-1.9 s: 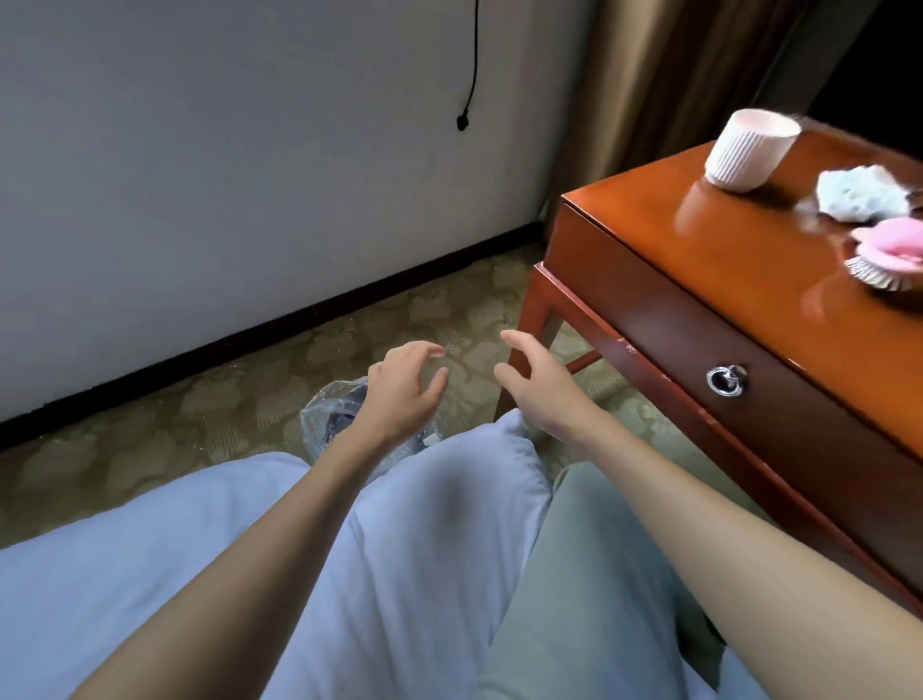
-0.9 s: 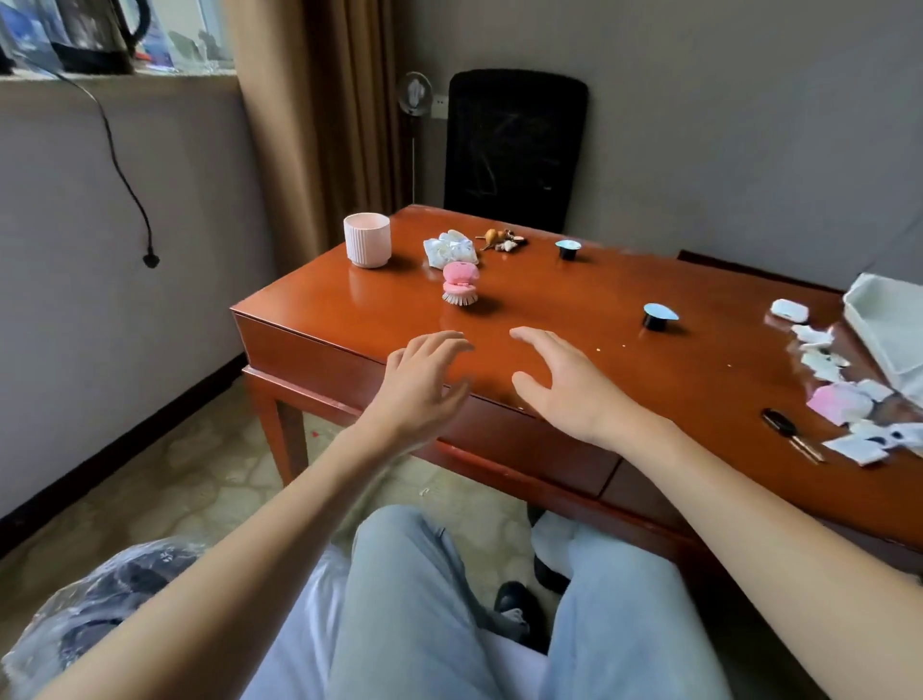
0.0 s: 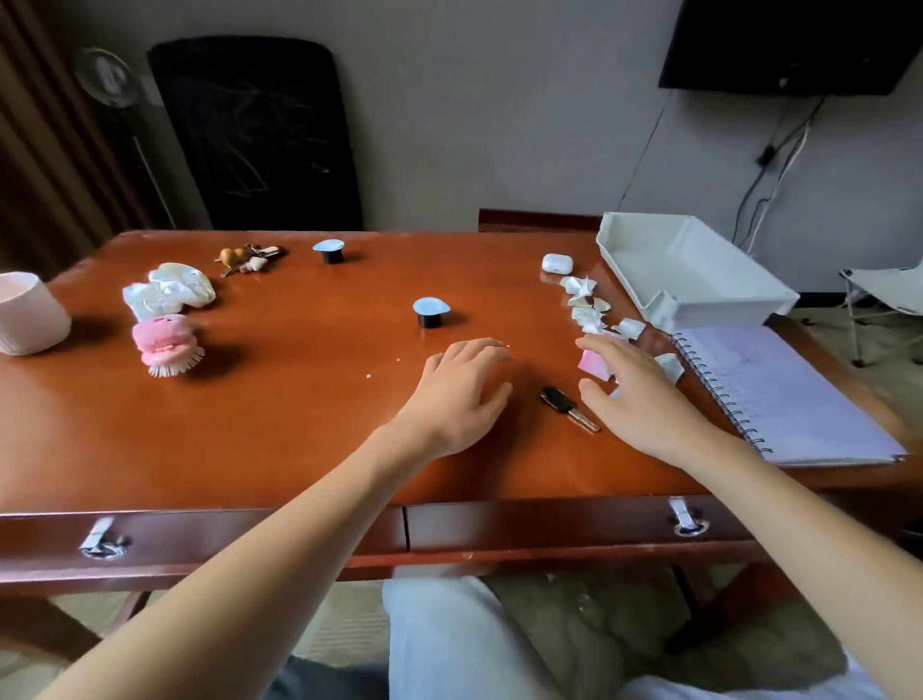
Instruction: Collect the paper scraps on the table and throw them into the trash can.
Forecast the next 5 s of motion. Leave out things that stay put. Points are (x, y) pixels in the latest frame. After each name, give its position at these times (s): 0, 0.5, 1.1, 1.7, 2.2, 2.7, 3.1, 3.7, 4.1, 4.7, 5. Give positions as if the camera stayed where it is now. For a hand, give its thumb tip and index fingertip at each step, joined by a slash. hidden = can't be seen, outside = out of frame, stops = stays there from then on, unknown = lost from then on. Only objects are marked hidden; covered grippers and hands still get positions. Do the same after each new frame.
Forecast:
crumpled white paper scraps: (584, 303) (584, 303) (584, 303) (584, 303) (584, 303) (584, 303) (584, 301) (586, 301) (563, 299) (553, 302) (562, 314)
printed white paper scraps: (663, 368) (663, 368) (638, 375) (639, 379) (644, 355) (650, 350) (642, 359) (624, 335) (606, 323) stops
left hand: (505, 383)/(512, 357) (586, 367)/(593, 345) (569, 332)/(615, 315) (569, 341)/(582, 324) (546, 334)/(548, 330) (549, 309)/(564, 306) (558, 306)/(594, 281) (589, 308)/(596, 298) (564, 310)/(569, 308) (554, 305)/(564, 294) (566, 307)/(572, 302)
right hand: (582, 379)/(574, 340) (616, 390)/(642, 336) (618, 383)/(611, 354) (622, 380)/(624, 384) (630, 357)/(630, 359) (640, 354)/(639, 355) (639, 372)/(637, 354) (625, 341)/(617, 310) (618, 331)/(605, 306) (615, 307)/(602, 298) (610, 333)/(593, 319)

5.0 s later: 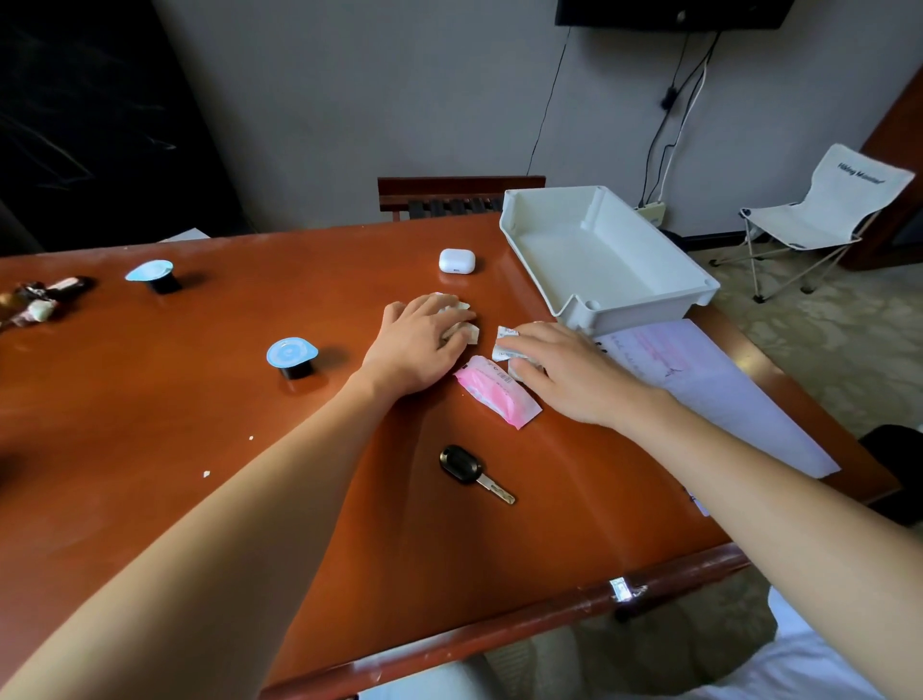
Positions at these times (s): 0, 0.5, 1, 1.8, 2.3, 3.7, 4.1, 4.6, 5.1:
crumpled white paper scraps: (466, 328) (455, 327) (452, 325) (427, 306) (417, 332) outside outside hidden hidden
printed white paper scraps: (506, 345) (527, 354) (529, 358) (533, 356) (538, 354) (34, 494) outside outside outside
left hand: (466, 327)/(473, 316) (457, 325)/(460, 323) (443, 319)/(446, 326) (416, 311)/(413, 302) (405, 335)/(400, 328) outside outside unknown
right hand: (518, 359)/(499, 339) (516, 360)/(518, 352) (516, 355)/(525, 354) (524, 358)/(531, 355) (531, 362)/(536, 352) (16, 521)/(29, 510) outside outside outside

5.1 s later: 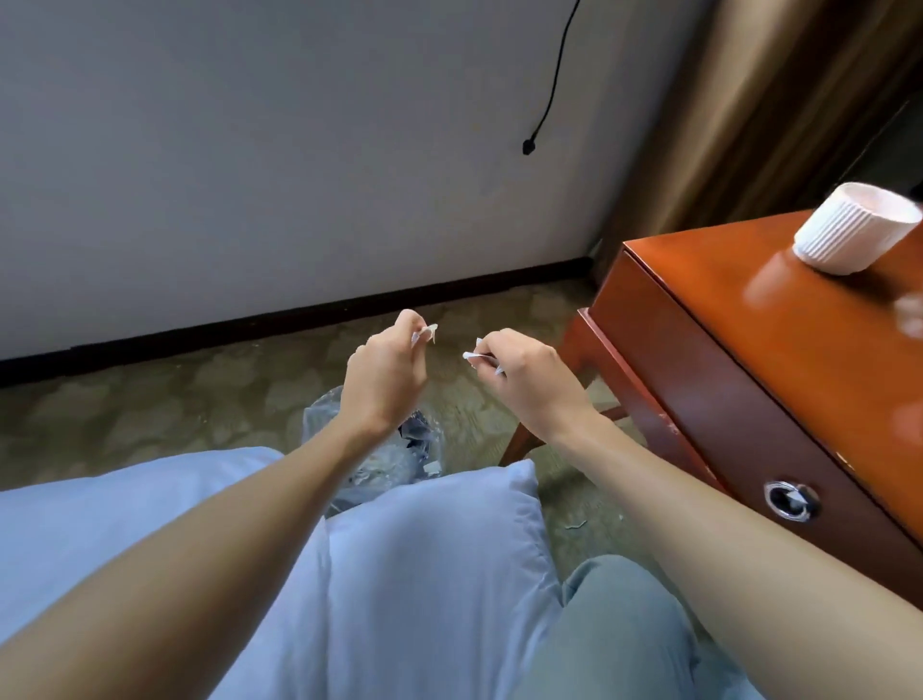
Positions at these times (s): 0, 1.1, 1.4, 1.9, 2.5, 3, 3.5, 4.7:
crumpled white paper scraps: (424, 333) (342, 386) (334, 382) (344, 393) hidden hidden hidden hidden
printed white paper scraps: (482, 357) (386, 415) (378, 410) (375, 407) hidden hidden hidden hidden
left hand: (422, 330)/(414, 337) (340, 384)/(344, 388) (334, 382)/(338, 388) (347, 390)/(353, 397) (344, 391)/(359, 403) (354, 397)/(360, 412) (350, 417)/(359, 408) (403, 410)/(414, 399)
right hand: (473, 360)/(482, 364) (376, 414)/(381, 421) (372, 408)/(376, 413) (376, 399)/(378, 405) (403, 386)/(380, 409) (399, 386)/(375, 410) (398, 386)/(378, 406) (458, 420)/(461, 405)

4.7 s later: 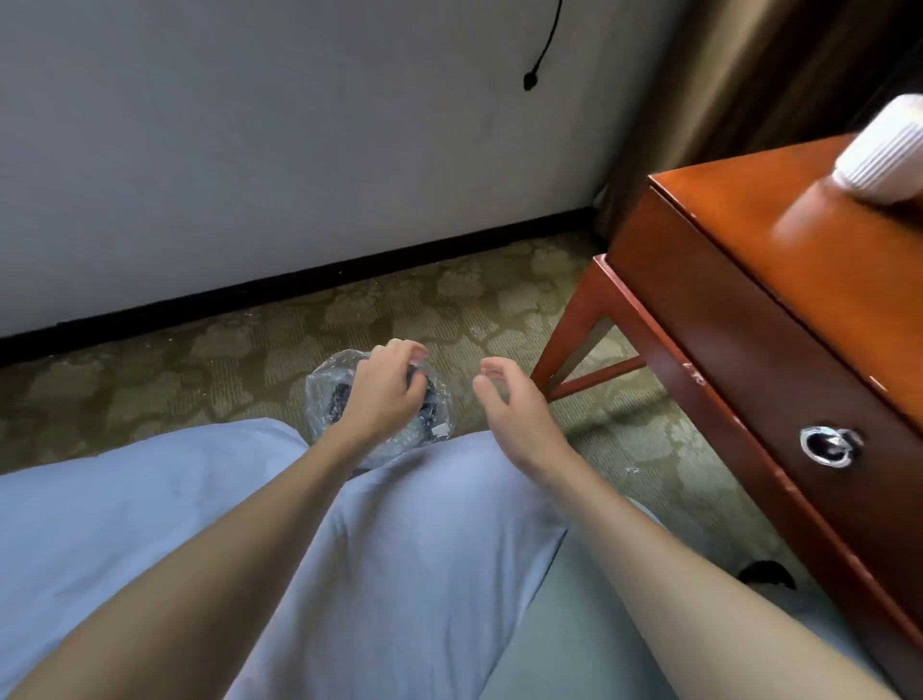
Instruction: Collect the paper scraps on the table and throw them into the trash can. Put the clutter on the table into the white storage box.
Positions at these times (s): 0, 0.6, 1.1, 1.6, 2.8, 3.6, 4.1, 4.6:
left hand: (416, 371)/(426, 359) (555, 384)/(571, 364) (717, 402)/(747, 382) outside outside outside outside outside
right hand: (476, 378)/(478, 363) (621, 411)/(619, 373) (845, 486)/(843, 414) outside outside outside outside outside

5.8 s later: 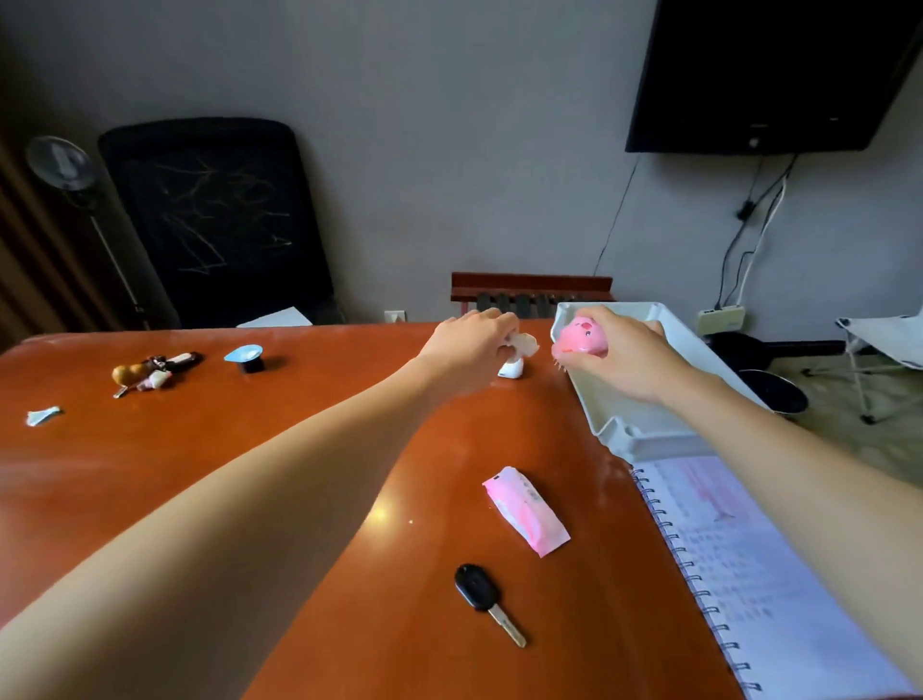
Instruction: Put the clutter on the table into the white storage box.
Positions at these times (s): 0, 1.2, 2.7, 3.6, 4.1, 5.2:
pink scrub brush: (580, 341) (635, 357) (646, 348) stops
bundled white charging cable: (521, 345) (595, 367) (585, 354) stops
white earbuds case: (511, 368) (511, 368) hidden (492, 367) (448, 404) (624, 392)
pink and white packet: (526, 511) (526, 511) (526, 511) (526, 511) (526, 511) (528, 491)
left hand: (510, 342)/(512, 333) (594, 364)/(609, 345) (539, 386)/(553, 343) (399, 395)/(407, 370) (377, 409)/(381, 388) (525, 505)/(526, 469)
right hand: (556, 352)/(575, 324) (641, 357)/(623, 355) (598, 370)/(577, 355) (495, 388)/(482, 360) (435, 413)/(432, 392) (609, 408)/(606, 382)

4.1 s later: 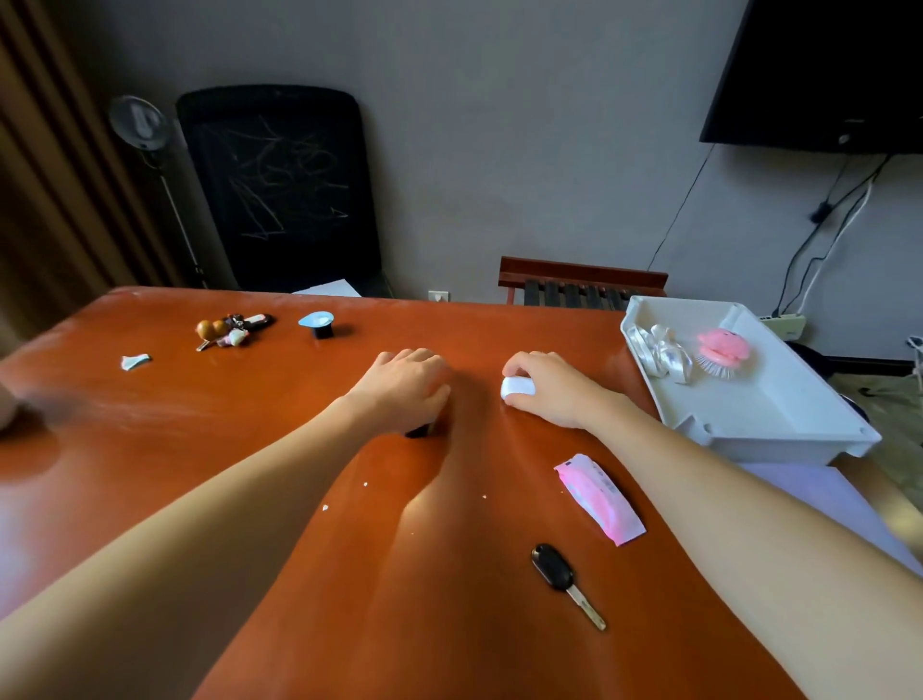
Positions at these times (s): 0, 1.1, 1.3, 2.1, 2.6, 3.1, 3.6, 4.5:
white earbuds case: (518, 387) (718, 392) (741, 387) (742, 385) (740, 391) hidden hidden (752, 422)
pink and white packet: (600, 498) (603, 482) (615, 435) (707, 384) (710, 395) (719, 394) (703, 393) (695, 417)
left hand: (452, 385)/(453, 365) (601, 494)/(601, 458) (614, 451)/(609, 419) (710, 387)/(695, 365) (711, 393)/(693, 379) (696, 390)/(702, 385) (658, 389)/(678, 383) (393, 410)/(413, 376)
right hand: (505, 394)/(502, 373) (697, 406)/(694, 379) (719, 397)/(714, 375) (738, 395)/(723, 374) (734, 401)/(718, 377) (734, 398)/(719, 396) (723, 390)/(717, 389) (462, 406)/(454, 387)

